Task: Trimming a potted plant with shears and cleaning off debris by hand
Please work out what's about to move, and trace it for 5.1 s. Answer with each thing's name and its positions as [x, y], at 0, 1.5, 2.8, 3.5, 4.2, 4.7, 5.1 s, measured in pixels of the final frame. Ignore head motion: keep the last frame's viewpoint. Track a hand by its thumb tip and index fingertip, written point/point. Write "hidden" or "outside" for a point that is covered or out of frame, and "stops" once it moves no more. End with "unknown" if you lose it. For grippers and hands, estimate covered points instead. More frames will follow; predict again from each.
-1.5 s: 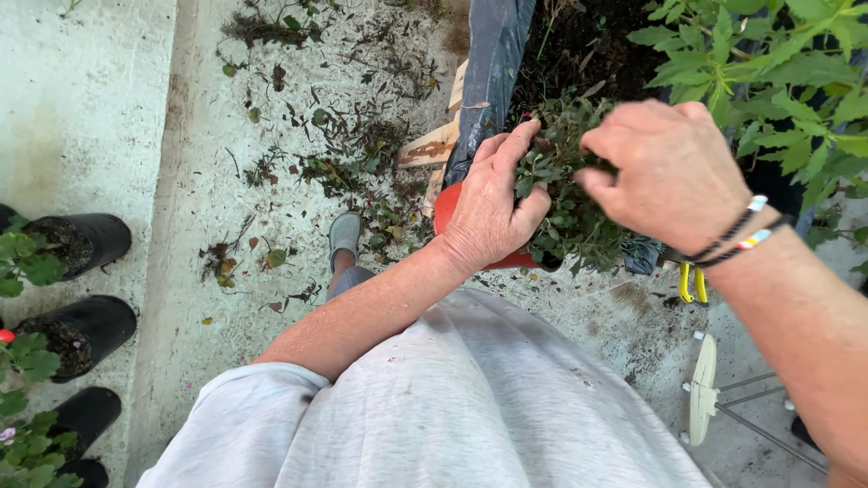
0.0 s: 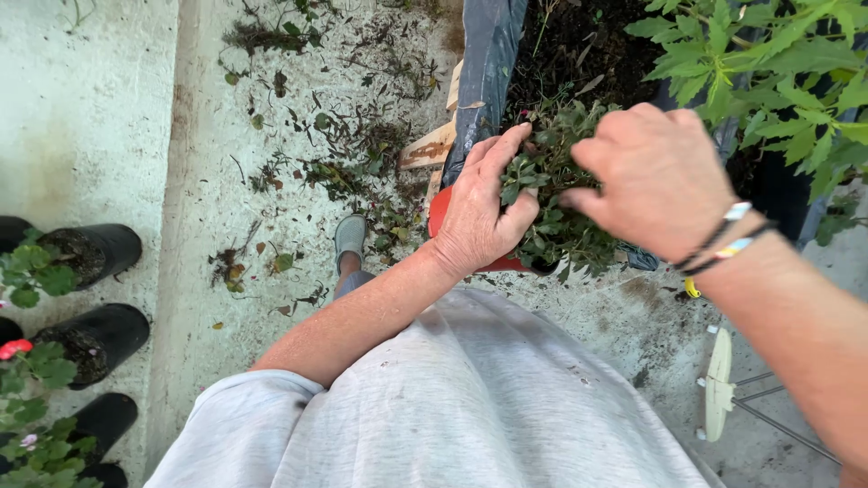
leafy plant in red pot: [540, 197] [547, 195] [552, 194] [554, 190] [558, 191] stops
right hand: [564, 198]/[593, 168] [571, 178]/[578, 193] [626, 205]/[622, 196] [621, 184]/[620, 170] [591, 182]/[596, 181] [599, 167]/[607, 85] [640, 90]/[624, 84]

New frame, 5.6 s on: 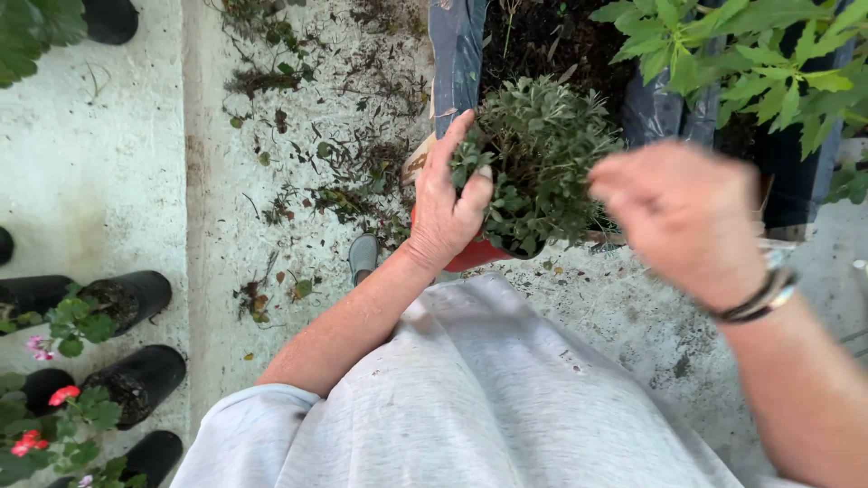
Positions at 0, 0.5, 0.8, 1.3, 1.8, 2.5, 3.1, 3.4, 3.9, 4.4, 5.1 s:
left hand: [480, 174]/[469, 116] [476, 176]/[461, 112] [476, 174]/[463, 116] [480, 174]/[465, 119] [466, 172]/[457, 120] [471, 172]/[473, 121] [494, 152]/[476, 112] [491, 146]/[471, 106] [464, 125]/[455, 107] [510, 153]/[494, 102] [540, 259]/[549, 223]
right hand: [624, 166]/[603, 175] [567, 206]/[572, 187] [589, 205]/[568, 194] [560, 210]/[549, 182] [558, 215]/[550, 220] [644, 213]/[640, 216] [601, 184]/[597, 193] [628, 214]/[626, 220] [520, 246]/[555, 236] [522, 242]/[555, 228] [547, 254]/[566, 237]

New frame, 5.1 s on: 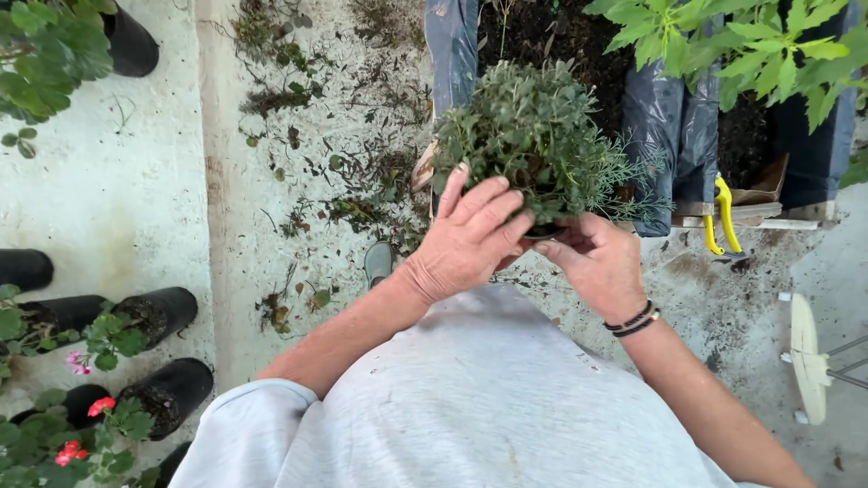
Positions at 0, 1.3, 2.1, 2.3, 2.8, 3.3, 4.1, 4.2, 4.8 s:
leafy plant in red pot: [513, 165] [488, 158] [487, 157] [490, 158] [489, 156] [489, 160] [492, 157] stops
left hand: [527, 248]/[532, 211] [506, 232]/[497, 224] [507, 229]/[497, 223] [503, 230]/[499, 224] [504, 230]/[501, 221] [497, 229]/[506, 226] stops
right hand: [539, 244]/[556, 227] [526, 133]/[524, 144] [508, 140]/[498, 148] [499, 101]/[483, 79] [484, 153]/[485, 151] [507, 129]/[491, 138] [497, 180]/[497, 174] [501, 178]/[498, 174] [455, 20]/[432, 11]

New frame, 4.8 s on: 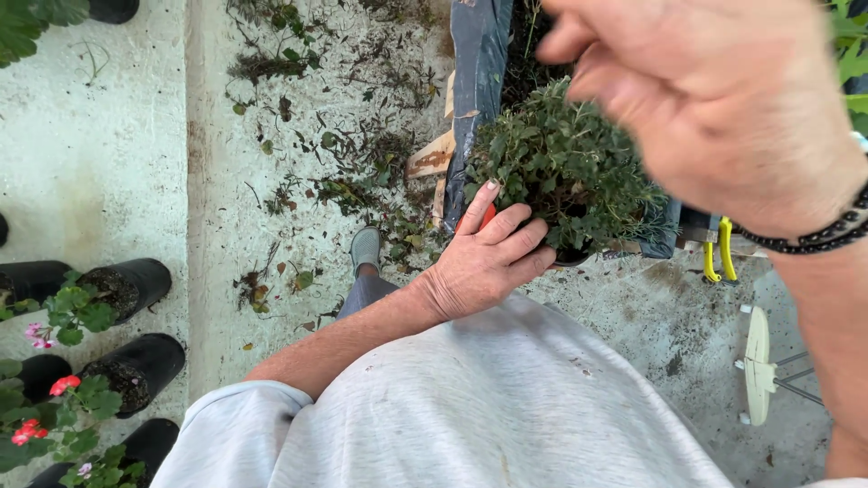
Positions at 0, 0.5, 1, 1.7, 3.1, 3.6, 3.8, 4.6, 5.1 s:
leafy plant in red pot: [545, 182] [539, 180] [537, 180] [545, 182] [541, 184] [541, 173] [494, 147] [396, 120] [416, 104]
left hand: [543, 255]/[548, 254] [553, 263]/[550, 250] [555, 260]/[554, 247] [547, 255]/[553, 247] [551, 272]/[553, 255] [530, 250]/[511, 157] [471, 189]/[432, 134] [286, 133]/[384, 121] [349, 141]/[379, 105]
right hand: [572, 64]/[549, 51] [548, 188]/[560, 197] [545, 170]/[535, 157] [538, 88]/[512, 40] [530, 196]/[528, 186] [559, 254]/[570, 187] [520, 202]/[543, 141] outside [518, 97]/[492, 138]

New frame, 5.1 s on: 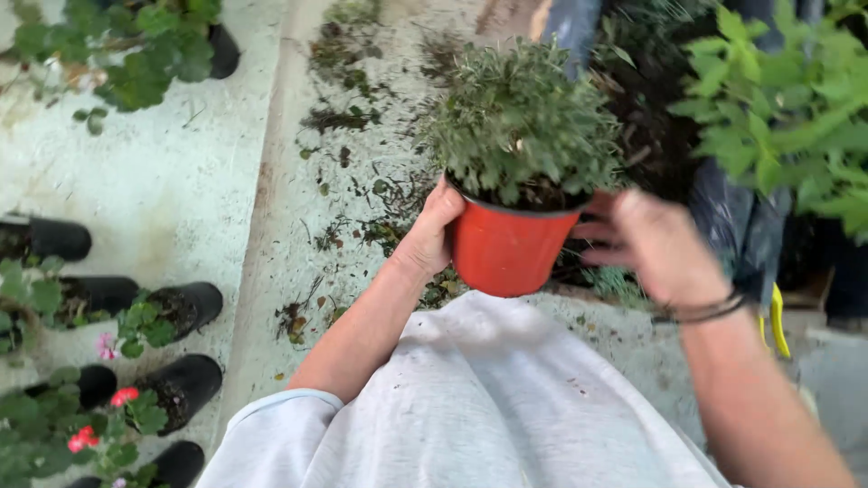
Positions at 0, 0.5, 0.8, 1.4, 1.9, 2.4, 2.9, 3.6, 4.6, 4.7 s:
leafy plant in red pot: [518, 174] [617, 236] [621, 246] [622, 250] [613, 266] [609, 258] [613, 257] [605, 252] [609, 257] [612, 257]
left hand: [463, 199]/[482, 170] [575, 267]/[572, 217] [601, 272]/[586, 223] [603, 261]/[561, 206] [607, 281]/[619, 264] [590, 278]/[625, 258] [591, 293]/[632, 249] [577, 281]/[620, 236] [585, 286]/[631, 244] [583, 287]/[633, 247]
right hand: [623, 179]/[585, 206] [660, 286]/[657, 293] [653, 291]/[640, 282] [673, 296]/[669, 301] [632, 261]/[654, 280] [651, 272]/[649, 281] [613, 272]/[633, 261] [714, 308]/[698, 309] [600, 261]/[598, 262] [600, 254]/[606, 263]

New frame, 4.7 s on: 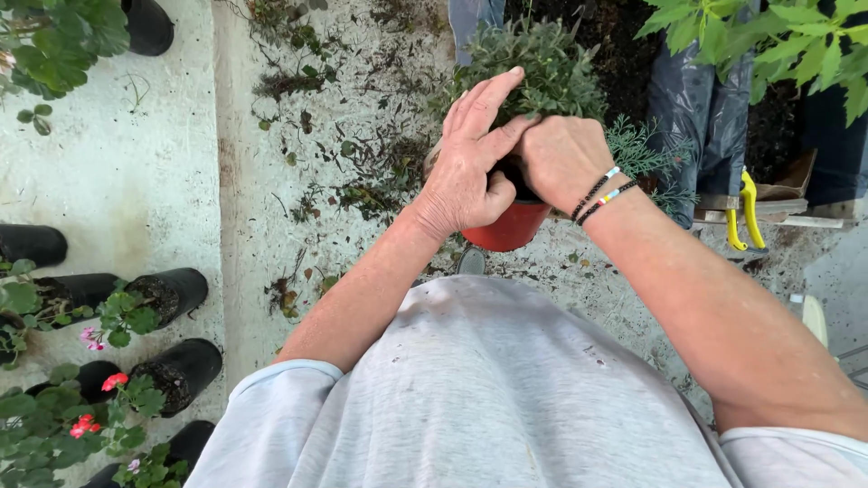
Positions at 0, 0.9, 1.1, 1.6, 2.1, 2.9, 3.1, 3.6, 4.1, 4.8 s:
leafy plant in red pot: [518, 138] [523, 137] [522, 136] [519, 133] [522, 135] [499, 125] [490, 82] [277, 44] [198, 46] outside
left hand: [496, 180]/[536, 121] [518, 161]/[439, 96] [512, 155]/[447, 96] [497, 147]/[440, 97] [505, 152]/[449, 102] [381, 164]/[480, 160] [339, 155]/[399, 98] [167, 167]/[138, 74] [105, 176]/[58, 76] [235, 145]/[227, 82]
right hand: [527, 150]/[535, 160] [521, 153]/[519, 158] [531, 152]/[519, 155] [649, 209]/[620, 200] [533, 174]/[524, 168] [523, 235]/[526, 218] [554, 187]/[569, 183] outside outside [453, 60]/[448, 35]

